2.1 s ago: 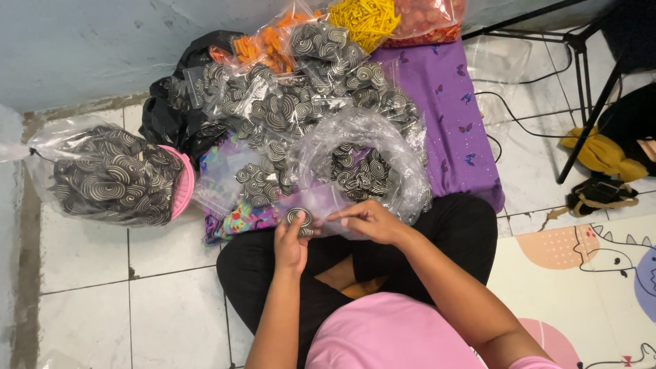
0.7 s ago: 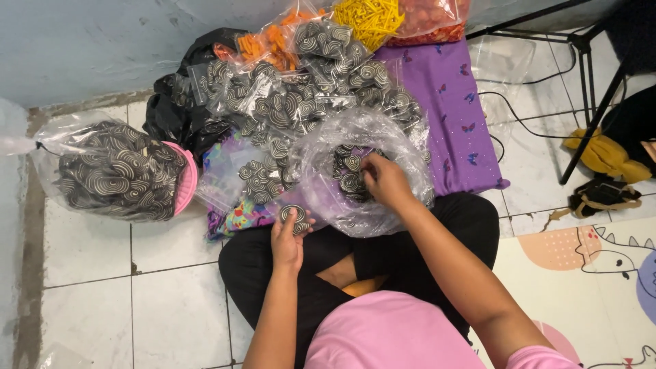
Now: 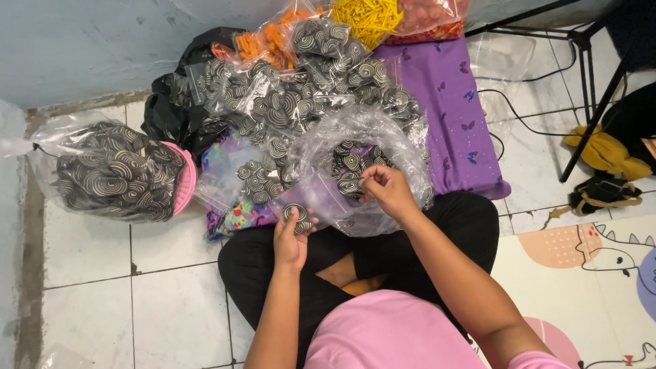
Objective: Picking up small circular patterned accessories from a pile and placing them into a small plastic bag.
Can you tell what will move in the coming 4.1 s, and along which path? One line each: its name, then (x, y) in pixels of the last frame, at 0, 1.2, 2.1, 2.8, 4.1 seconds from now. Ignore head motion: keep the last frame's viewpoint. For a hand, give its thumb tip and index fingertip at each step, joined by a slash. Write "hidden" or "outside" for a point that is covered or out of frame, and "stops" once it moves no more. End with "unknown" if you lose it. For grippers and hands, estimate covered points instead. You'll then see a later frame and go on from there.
small clear zip bag of spiral pieces: (306, 208) (324, 211) (334, 226) (334, 226) (309, 207)
small black-and-white spiral piece: (364, 184) (342, 193) (328, 216) (324, 222) hidden
left hand: (294, 209)/(300, 209) (312, 213)/(313, 213) (326, 223)/(324, 220) (330, 224)/(330, 227) (299, 210)/(302, 204)
right hand: (362, 183)/(361, 179) (347, 193)/(347, 187) (339, 215)/(345, 213) (335, 221)/(334, 214) (352, 183)/(353, 168)

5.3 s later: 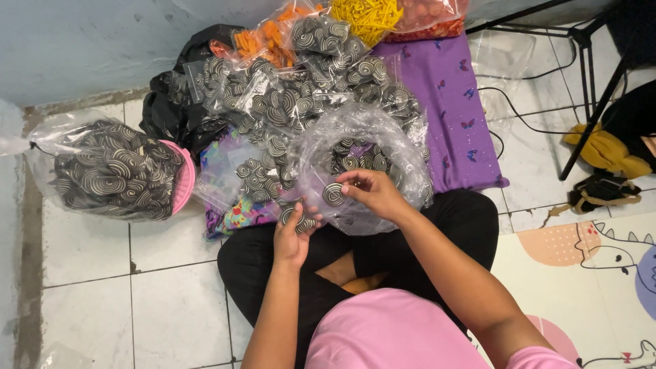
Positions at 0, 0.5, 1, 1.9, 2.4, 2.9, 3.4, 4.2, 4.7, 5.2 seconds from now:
black-and-white spiral disc: (334, 194) (317, 205) (315, 217) (309, 214) (315, 215) (323, 219) (323, 220) (311, 218) stops
black-and-white spiral disc: hidden hidden hidden (350, 181) (340, 183) (325, 191) (319, 199) (308, 198) (306, 197) (311, 194)
black-and-white spiral disc: hidden hidden hidden hidden hidden hidden hidden hidden (360, 180) (343, 187)
right hand: (341, 192)/(338, 181) (330, 207)/(325, 195) (329, 221)/(321, 206) (350, 176)/(349, 169) (345, 187)/(347, 171) (333, 191)/(337, 185) (335, 197)/(329, 189) (349, 199)/(351, 173) (361, 178)/(360, 173) (345, 186)/(348, 179)

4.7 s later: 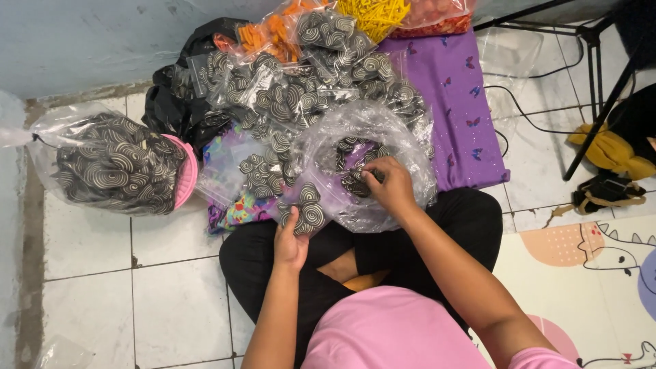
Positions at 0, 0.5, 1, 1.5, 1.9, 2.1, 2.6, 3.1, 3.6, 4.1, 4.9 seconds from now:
black-and-white spiral disc: (310, 194) (315, 191) (309, 189) (297, 188) (297, 188) (298, 188) (302, 188) (311, 191) (315, 195) (313, 194) (307, 193)
black-and-white spiral disc: (364, 177) (348, 184) (329, 197) (319, 200) (319, 199) (320, 199) (324, 200) (332, 204) (337, 208) (337, 205) hidden
black-and-white spiral disc: hidden hidden hidden hidden hidden hidden (365, 172) (356, 174) (341, 191) (334, 192) (326, 191)
right hand: (365, 175)/(364, 170) (349, 183)/(352, 176) (349, 183)/(333, 185) (356, 177)/(350, 165) (354, 198)/(350, 182) (356, 186)/(358, 182) (375, 178)/(360, 152) (357, 178)/(357, 163) (348, 196)/(346, 181) (354, 184)/(346, 177) (338, 201)/(338, 187)

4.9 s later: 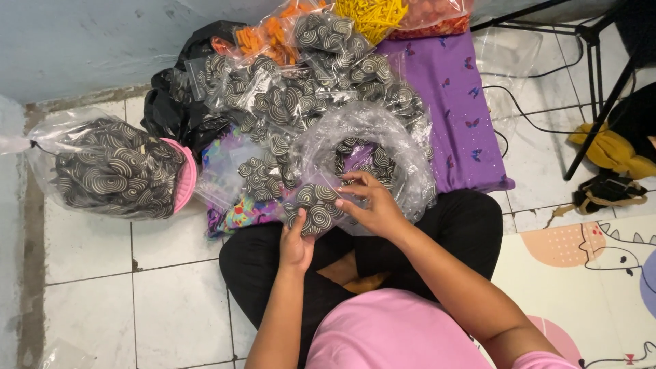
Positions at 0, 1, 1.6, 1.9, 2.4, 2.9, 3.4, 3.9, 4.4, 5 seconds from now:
small clear zip bag of spiral pieces: (314, 206) (310, 206) (318, 211) (324, 214) (330, 218) (333, 225) (335, 228) (295, 217) (272, 78) (272, 78)
left hand: (304, 207)/(304, 194) (299, 208)/(301, 196) (307, 209)/(310, 196) (311, 211)/(315, 200) (316, 214)/(321, 202) (320, 220)/(325, 209) (321, 222)/(327, 216) (239, 227)/(272, 210) (276, 226)/(275, 214) (245, 226)/(256, 228)
right hand: (337, 205)/(337, 191) (345, 204)/(347, 206) (346, 203)/(351, 212) (346, 204)/(352, 213) (346, 203)/(353, 214) (352, 204)/(361, 216) (348, 196)/(355, 209) (323, 199)/(316, 209) (354, 215)/(349, 200) (401, 204)/(396, 198)

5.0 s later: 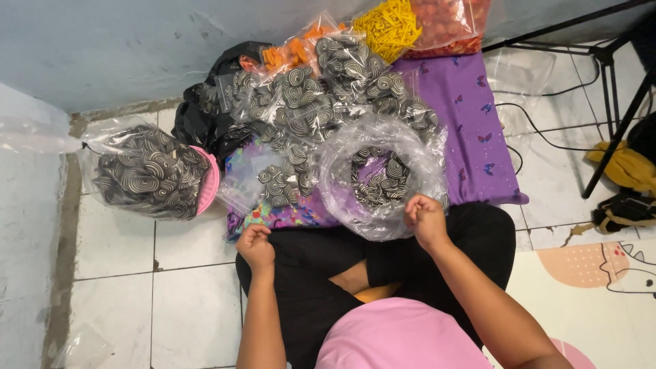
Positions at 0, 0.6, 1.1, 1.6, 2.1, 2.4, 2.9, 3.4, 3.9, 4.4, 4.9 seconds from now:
small clear zip bag: (236, 197) (226, 196) (228, 204) (339, 239) (337, 235) (347, 242) (346, 234) (336, 232) (338, 232) (332, 232) (333, 233)
left hand: (261, 231)/(271, 232) (232, 201)/(223, 203) (218, 217)/(216, 208) (330, 238)/(341, 241) (349, 234)/(346, 245) (352, 238)/(347, 246) (342, 234)/(342, 244) (364, 252)/(328, 204) (361, 254)/(334, 206) (351, 241)/(325, 211) (354, 243)/(326, 211)
right hand: (411, 214)/(407, 208) (395, 204)/(391, 197) (389, 209)/(385, 203) (347, 240)/(345, 229) (351, 243)/(347, 240) (350, 245)/(346, 241) (353, 227)/(353, 223) (342, 232)/(336, 226) (343, 239)/(344, 218) (379, 180)/(394, 153) (364, 206)/(355, 183)

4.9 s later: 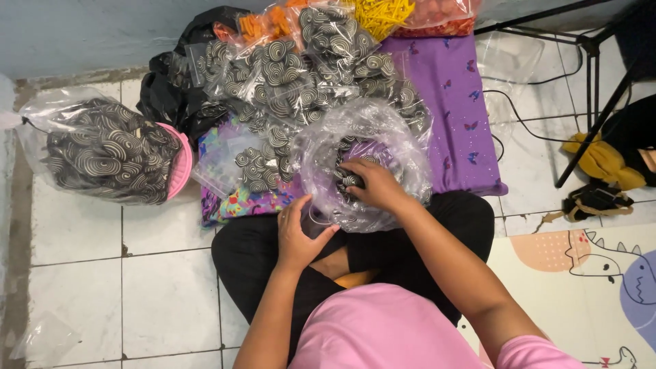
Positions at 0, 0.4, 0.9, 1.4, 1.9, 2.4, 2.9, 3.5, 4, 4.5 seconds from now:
small clear zip bag: (317, 219) (316, 218) (320, 214) (325, 211) (330, 212) (330, 213) (318, 194) (322, 201) (308, 195) (315, 195)
black-and-white spiral disc: hidden (361, 174) (364, 174) (344, 193) (335, 203) (330, 216) (301, 203) (309, 220) (303, 218) (304, 216)
left hand: (338, 229)/(309, 196) (338, 229)/(309, 196) (342, 225)/(314, 192) (343, 221)/(318, 189) (345, 223)/(325, 192) (349, 220)/(333, 193) (301, 199)/(292, 182) (311, 212)/(306, 209) (303, 206)/(300, 203) (302, 205)/(300, 200)
right hand: (349, 191)/(341, 167) (357, 181)/(358, 169) (359, 175)/(365, 166) (344, 195)/(349, 185) (339, 201)/(344, 194) (335, 213)/(329, 211) (349, 195)/(338, 198) (336, 206)/(331, 203) (364, 176)/(355, 162) (363, 175)/(361, 166)

